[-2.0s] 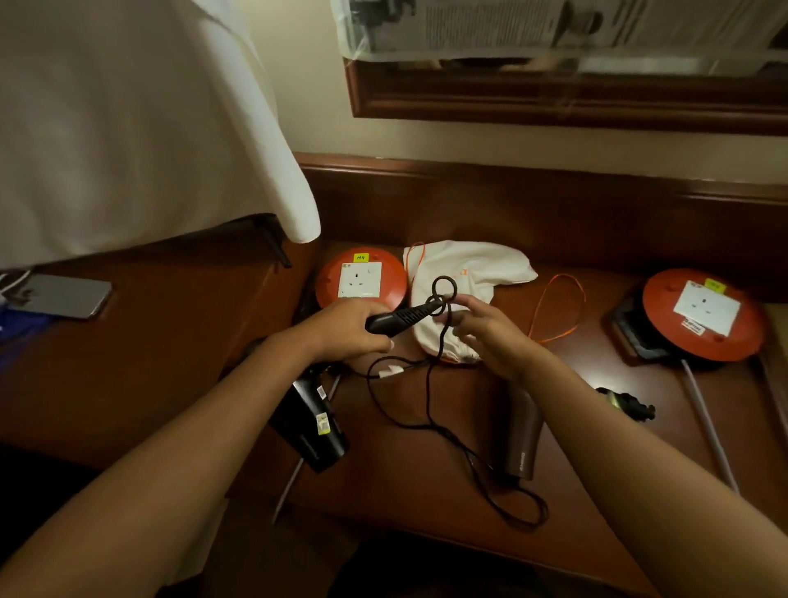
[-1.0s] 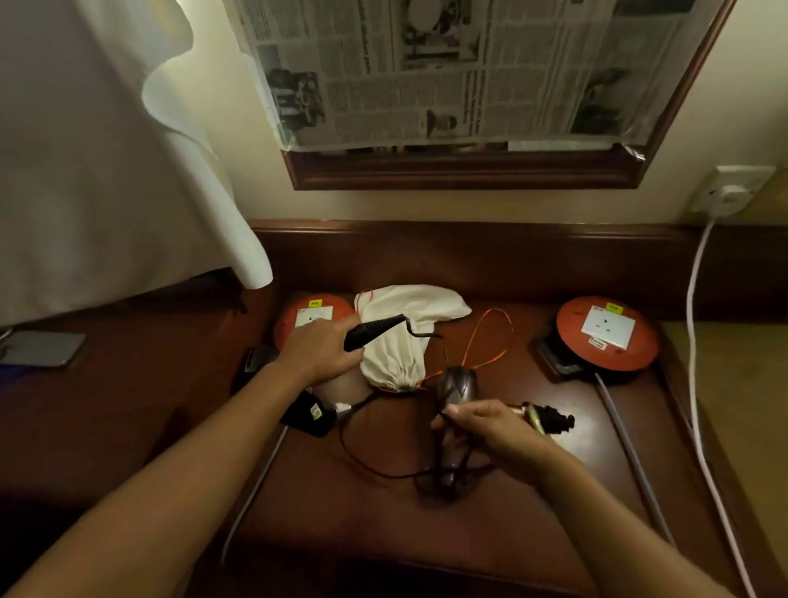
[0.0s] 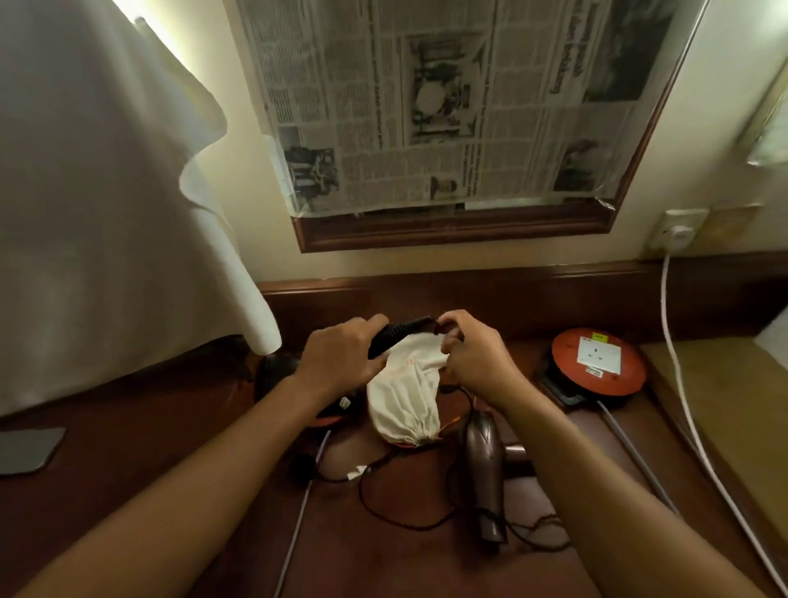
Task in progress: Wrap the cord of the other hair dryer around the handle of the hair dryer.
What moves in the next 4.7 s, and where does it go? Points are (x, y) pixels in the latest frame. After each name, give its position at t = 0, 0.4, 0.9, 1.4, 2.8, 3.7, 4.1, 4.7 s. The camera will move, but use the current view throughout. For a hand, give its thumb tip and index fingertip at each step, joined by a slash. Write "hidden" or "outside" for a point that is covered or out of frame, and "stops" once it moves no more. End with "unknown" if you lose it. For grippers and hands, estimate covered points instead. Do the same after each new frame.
black hair dryer with cord: (332, 376) (340, 299) (389, 244) (379, 254) (392, 244) (344, 262) (336, 254) (321, 261)
left hand: (395, 348)/(387, 321) (406, 288)/(406, 262) (496, 234)/(480, 211) (503, 260)/(485, 231) (502, 221)/(485, 205) (478, 278)/(462, 255) (454, 243)/(431, 231) (439, 243)/(420, 231)
right hand: (453, 338)/(437, 320) (447, 325)/(446, 347) (516, 269)/(500, 295) (536, 199)/(525, 205) (538, 240)/(515, 288) (532, 222)/(521, 229) (520, 232)/(499, 233) (461, 296)/(444, 303)

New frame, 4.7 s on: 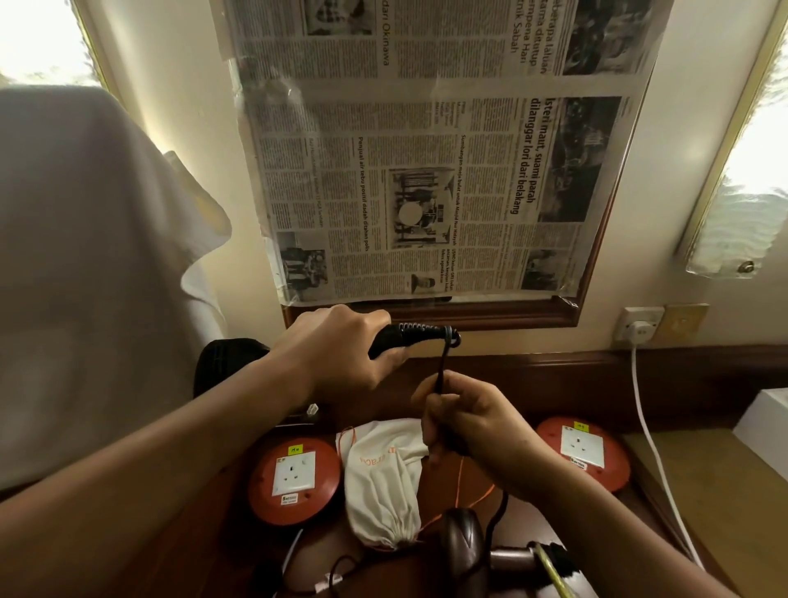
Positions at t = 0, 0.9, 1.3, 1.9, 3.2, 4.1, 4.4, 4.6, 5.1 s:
black hair dryer with cord: (302, 364) (310, 360) (300, 381) (285, 383) (286, 374) (293, 396) (288, 397) (283, 394) (297, 385)
left hand: (410, 349)/(394, 336) (415, 318)/(391, 327) (411, 355)/(386, 359) (405, 399)/(391, 375) (401, 336)/(377, 342) (418, 378)/(385, 385) (421, 406)/(390, 400) (424, 411)/(398, 397) (418, 368)/(398, 356)
right hand: (430, 399)/(413, 405) (455, 358)/(435, 387) (433, 390)/(432, 416) (448, 337)/(443, 344) (435, 400)/(425, 431) (439, 384)/(453, 421) (467, 341)/(462, 350) (469, 328)/(464, 333) (451, 362)/(441, 348)

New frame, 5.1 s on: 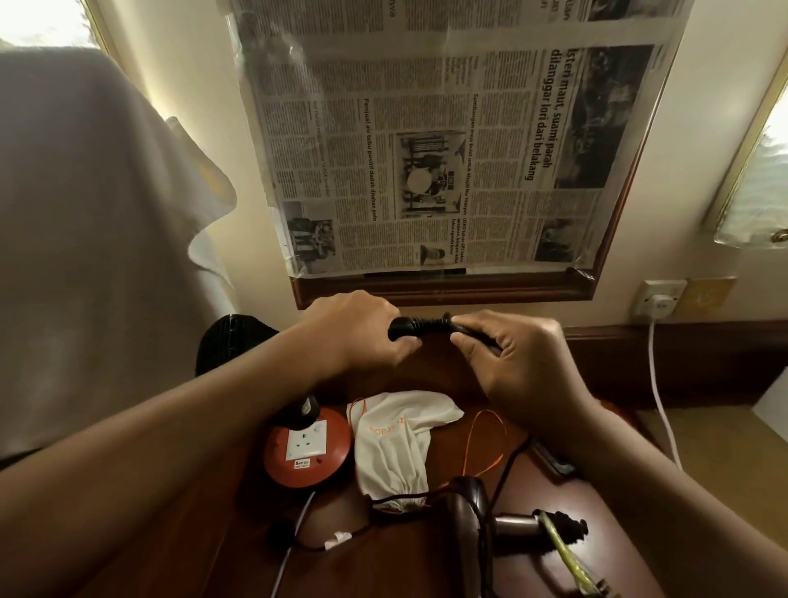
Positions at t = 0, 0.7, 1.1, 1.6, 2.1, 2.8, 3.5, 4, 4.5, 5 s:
black hair dryer with cord: (302, 351) (319, 359) (322, 354) (325, 354) (334, 358) (304, 364) (308, 361) (325, 361) (321, 359) (307, 347)
left hand: (423, 336)/(404, 326) (442, 350)/(417, 331) (441, 340)/(419, 329) (437, 325)/(412, 326) (450, 319)/(426, 330) (443, 373)/(424, 354) (429, 354)/(401, 339) (440, 351)/(413, 331) (434, 339)/(410, 328) (425, 328)/(399, 319)
right hand: (455, 329)/(446, 316) (492, 323)/(467, 305) (479, 345)/(455, 322) (467, 380)/(452, 392) (465, 364)/(459, 416) (476, 313)/(475, 316) (455, 357)/(447, 350) (458, 365)/(451, 344) (458, 383)/(434, 381) (477, 357)/(489, 400)

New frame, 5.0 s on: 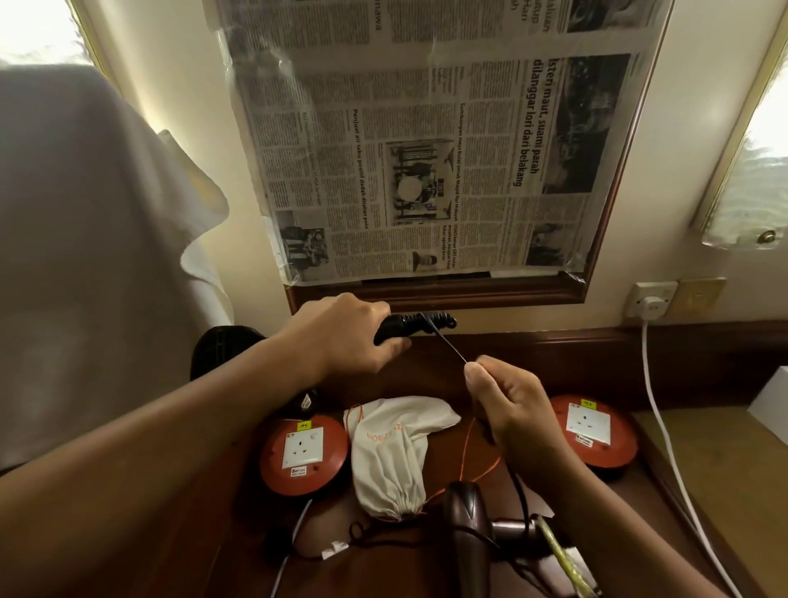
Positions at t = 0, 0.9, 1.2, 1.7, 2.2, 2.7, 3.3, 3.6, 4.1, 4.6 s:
black hair dryer with cord: (295, 355) (318, 382) (297, 371) (297, 371) (302, 364) (301, 368) (302, 371) (306, 385) (295, 392) (305, 397)
left hand: (413, 334)/(388, 326) (447, 357)/(421, 351) (424, 368)/(414, 344) (411, 372)/(401, 342) (410, 351)/(400, 330) (403, 343)/(390, 331) (404, 346)/(385, 341) (417, 371)/(402, 359) (407, 403)/(407, 374) (406, 387)/(392, 368)
right hand: (463, 362)/(476, 404) (454, 346)/(459, 365) (457, 306)/(454, 323) (433, 333)/(432, 339) (433, 390)/(417, 397) (431, 390)/(435, 437) (434, 397)/(427, 427) (441, 368)/(437, 397) (442, 337)/(438, 340) (420, 363)/(418, 387)

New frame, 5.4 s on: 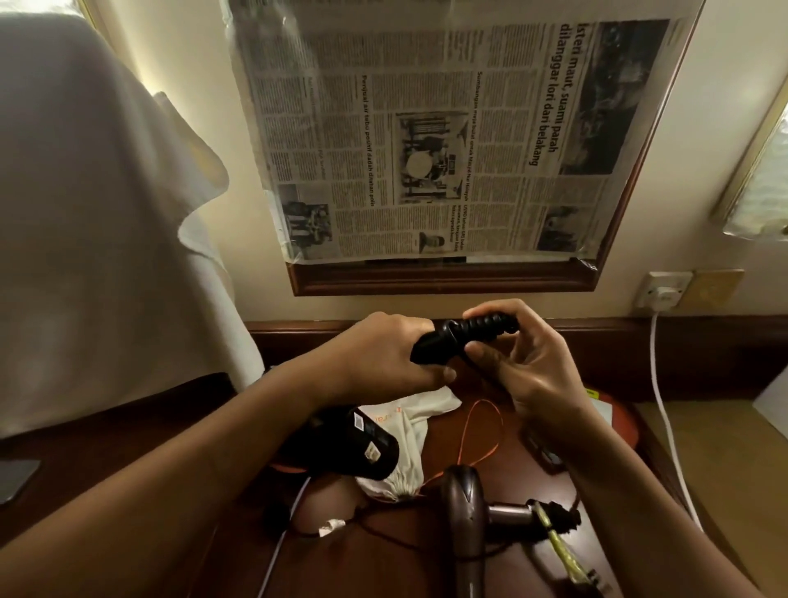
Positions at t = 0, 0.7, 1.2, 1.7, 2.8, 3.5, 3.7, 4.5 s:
black hair dryer with cord: (351, 413) (364, 397) (383, 391) (357, 384) (338, 382) (340, 390) (354, 394) (350, 371)
left hand: (457, 372)/(442, 362) (315, 385)/(347, 387) (334, 380)/(369, 387) (306, 371)/(314, 360) (273, 364)/(291, 346) (284, 382)/(299, 333) (308, 388)/(317, 338) (305, 353)/(293, 320)
right hand: (467, 346)/(471, 318) (464, 349)/(461, 326) (476, 340)/(476, 311) (472, 357)/(483, 320) (458, 385)/(454, 407) (468, 325)/(461, 324) (465, 327)/(459, 324) (481, 369)/(465, 342)

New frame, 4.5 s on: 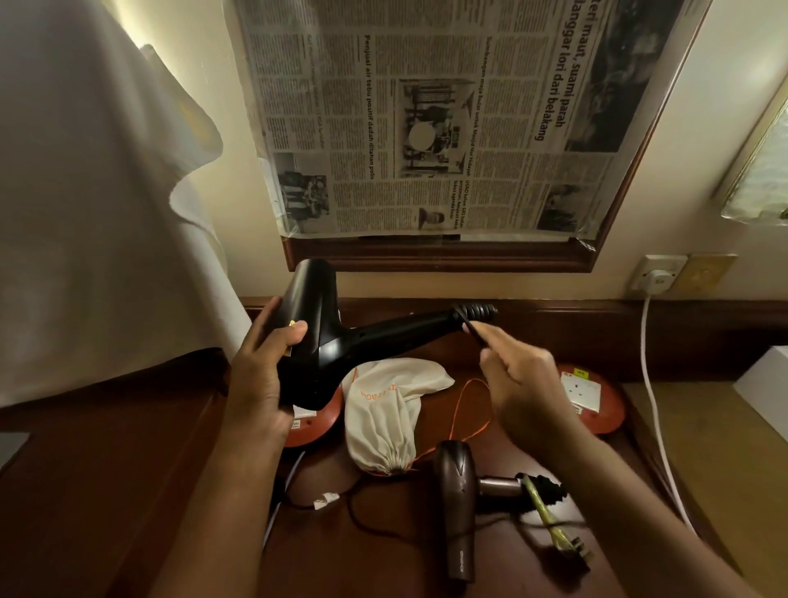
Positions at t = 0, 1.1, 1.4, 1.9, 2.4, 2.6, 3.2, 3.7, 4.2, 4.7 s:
black hair dryer with cord: (351, 344) (346, 340) (345, 342) (337, 357) (351, 362) (356, 364) (347, 348) (343, 342) (347, 354) (347, 363)
left hand: (305, 326)/(291, 293) (292, 324)/(298, 309) (291, 323)/(304, 319) (293, 333)/(308, 311) (334, 329)/(307, 289) (337, 344)/(313, 291) (314, 326)/(279, 289) (302, 324)/(284, 290) (310, 333)/(310, 302) (302, 340)/(312, 301)
right hand: (483, 344)/(467, 318) (453, 373)/(442, 399) (450, 356)/(442, 382) (470, 323)/(463, 317) (460, 306)/(458, 306) (453, 313)/(452, 313) (455, 355)/(438, 348) (458, 372)/(450, 393) (463, 370)/(459, 385) (481, 358)/(461, 349)

